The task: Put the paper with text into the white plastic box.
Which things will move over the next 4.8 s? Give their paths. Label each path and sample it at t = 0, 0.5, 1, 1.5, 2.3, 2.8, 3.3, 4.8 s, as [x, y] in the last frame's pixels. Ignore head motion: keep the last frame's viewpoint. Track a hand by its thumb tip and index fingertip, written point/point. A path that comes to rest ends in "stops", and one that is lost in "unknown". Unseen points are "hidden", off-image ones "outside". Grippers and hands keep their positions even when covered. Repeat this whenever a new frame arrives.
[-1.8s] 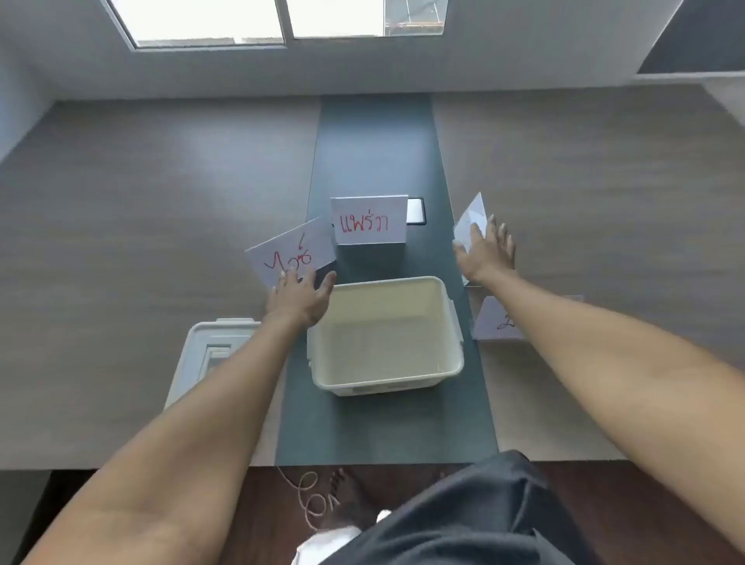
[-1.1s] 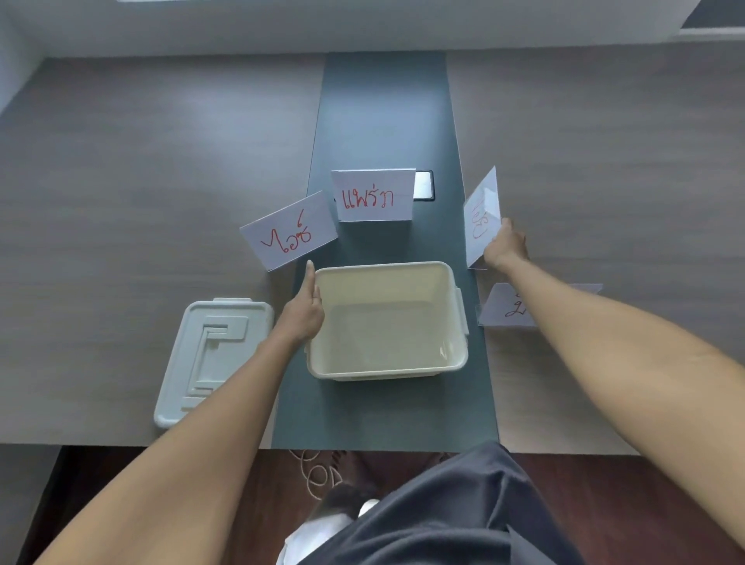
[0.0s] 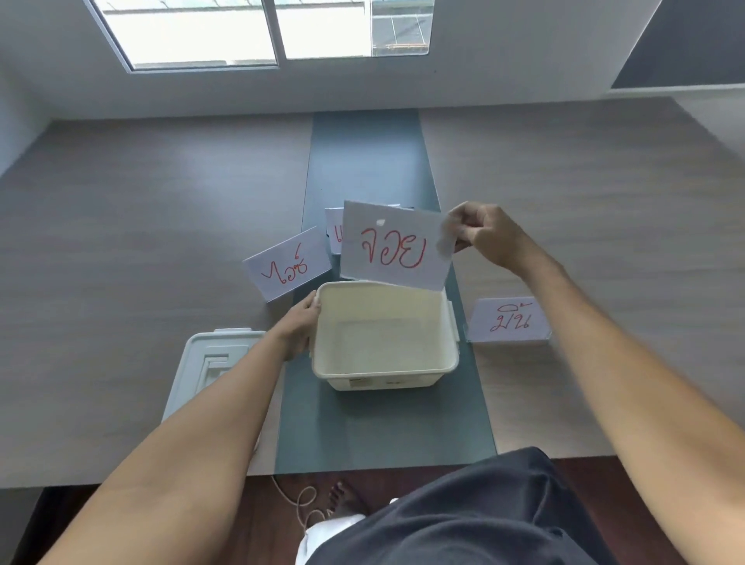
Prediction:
white card with red text จอย: [396, 246] [384, 335] [385, 364] [384, 371] [384, 371] [384, 371] [384, 371] hidden
white card with red text มิ้น: [512, 319] [512, 319] [512, 319] [512, 319] [510, 316] [473, 233] [399, 287] [379, 361]
left hand: [326, 292]/[337, 291] [323, 301]/[337, 302] [323, 297]/[338, 301] [323, 297]/[339, 303] [322, 297]/[339, 304] [322, 298]/[338, 305] [323, 299]/[335, 303] [304, 300]/[318, 304]
right hand: [456, 229]/[445, 231] [429, 300]/[419, 302] [444, 357]/[429, 357] [450, 262]/[439, 263] [523, 307]/[514, 303] [475, 224]/[474, 213] [384, 271]/[383, 272] [332, 234]/[328, 239]

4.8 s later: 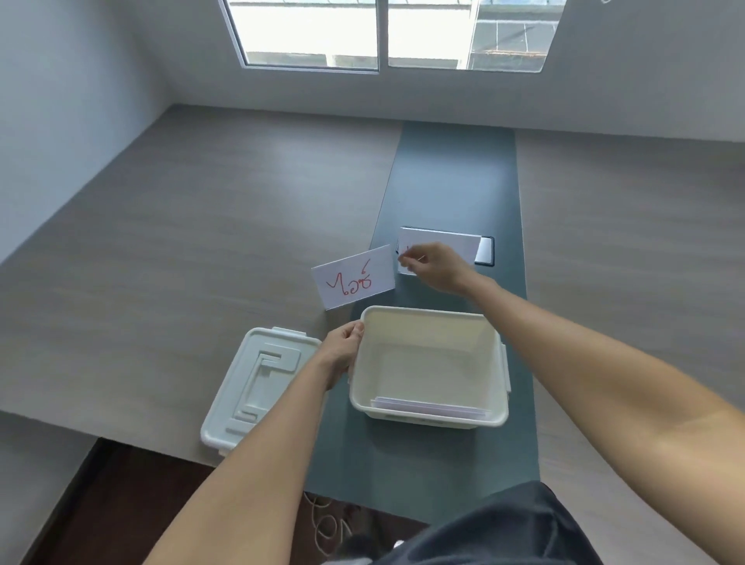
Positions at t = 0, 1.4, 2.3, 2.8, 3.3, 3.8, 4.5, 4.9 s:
white card with red text ไอซ์: [354, 277] [401, 235] [428, 382] [428, 401] stops
white card with red text แพร่วา: [442, 249] [442, 249] [442, 249] [442, 249] [442, 249] [437, 258] [443, 239] [441, 315]
left hand: [364, 323]/[377, 330] [366, 340]/[363, 311] stops
right hand: [406, 262]/[400, 265] [441, 223]/[426, 219] [454, 365]/[447, 361] [439, 314]/[439, 327] [453, 234]/[452, 223] [460, 252]/[449, 248] [481, 222]/[456, 222] [478, 289]/[453, 300]

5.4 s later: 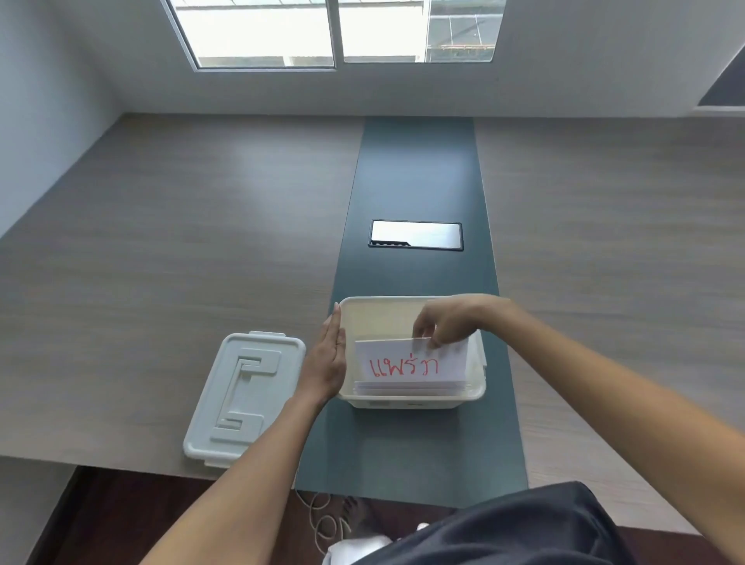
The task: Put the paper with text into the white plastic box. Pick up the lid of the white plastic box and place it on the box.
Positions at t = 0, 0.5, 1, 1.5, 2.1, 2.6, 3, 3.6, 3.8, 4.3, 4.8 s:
white card with red text แพร่วา: [410, 361] [413, 380] [413, 380] [413, 380] [413, 380] [413, 380] [413, 380] [413, 380] [413, 380] [413, 380] hidden
white plastic lid with handle: [244, 396] [244, 396] [244, 396] [244, 396] [247, 396] [248, 407] [247, 402] [273, 304] [327, 287] [399, 313] [406, 343]
left hand: [343, 328]/[338, 304] [342, 330]/[337, 304] [325, 318]/[321, 301] [213, 383]/[199, 371] [197, 455]/[199, 460] [211, 468]/[201, 473] [201, 467]/[198, 467] [208, 335]/[205, 337] [253, 294]/[248, 299] [316, 297]/[320, 299] [332, 326]/[332, 324]
right hand: [432, 341]/[416, 343] [417, 346]/[415, 350] [380, 274]/[367, 274] [289, 308]/[285, 297] [265, 354]/[272, 346] [266, 357]/[273, 347] [272, 344]/[284, 345] [319, 246]/[333, 259] [383, 239]/[397, 255] [467, 296]/[465, 295] [481, 329]/[478, 324]

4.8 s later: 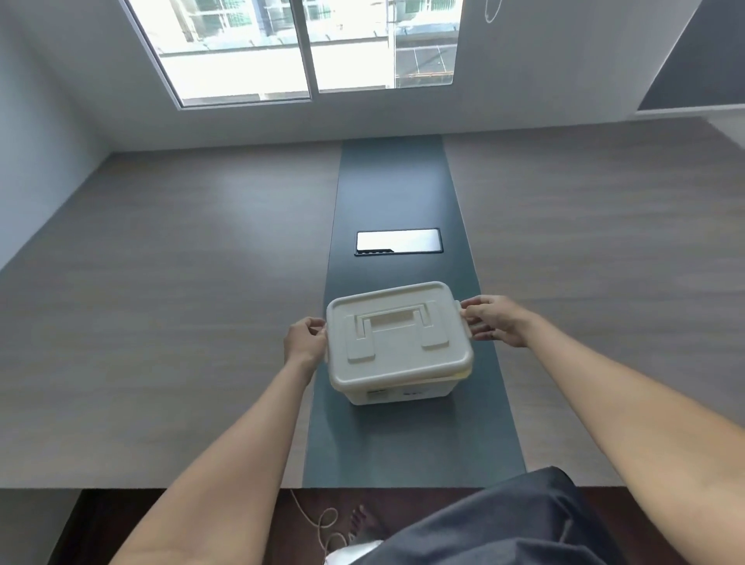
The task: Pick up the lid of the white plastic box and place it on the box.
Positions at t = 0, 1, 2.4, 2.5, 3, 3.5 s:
white plastic lid with handle: [397, 334] [401, 322] [403, 284] [403, 283] [405, 281] [407, 274]
white plastic box: [399, 367] [399, 367] [404, 314] [403, 313] [405, 310] [406, 303]
left hand: [327, 326]/[327, 325] [338, 314]/[336, 316] [343, 280]/[345, 283] [340, 288]/[348, 284] [345, 291]/[349, 293] [349, 266]/[351, 290]
right hand: [464, 315]/[460, 311] [464, 312]/[461, 310] [459, 270]/[463, 287] [461, 276]/[464, 286] [456, 274]/[457, 283] [475, 271]/[470, 291]

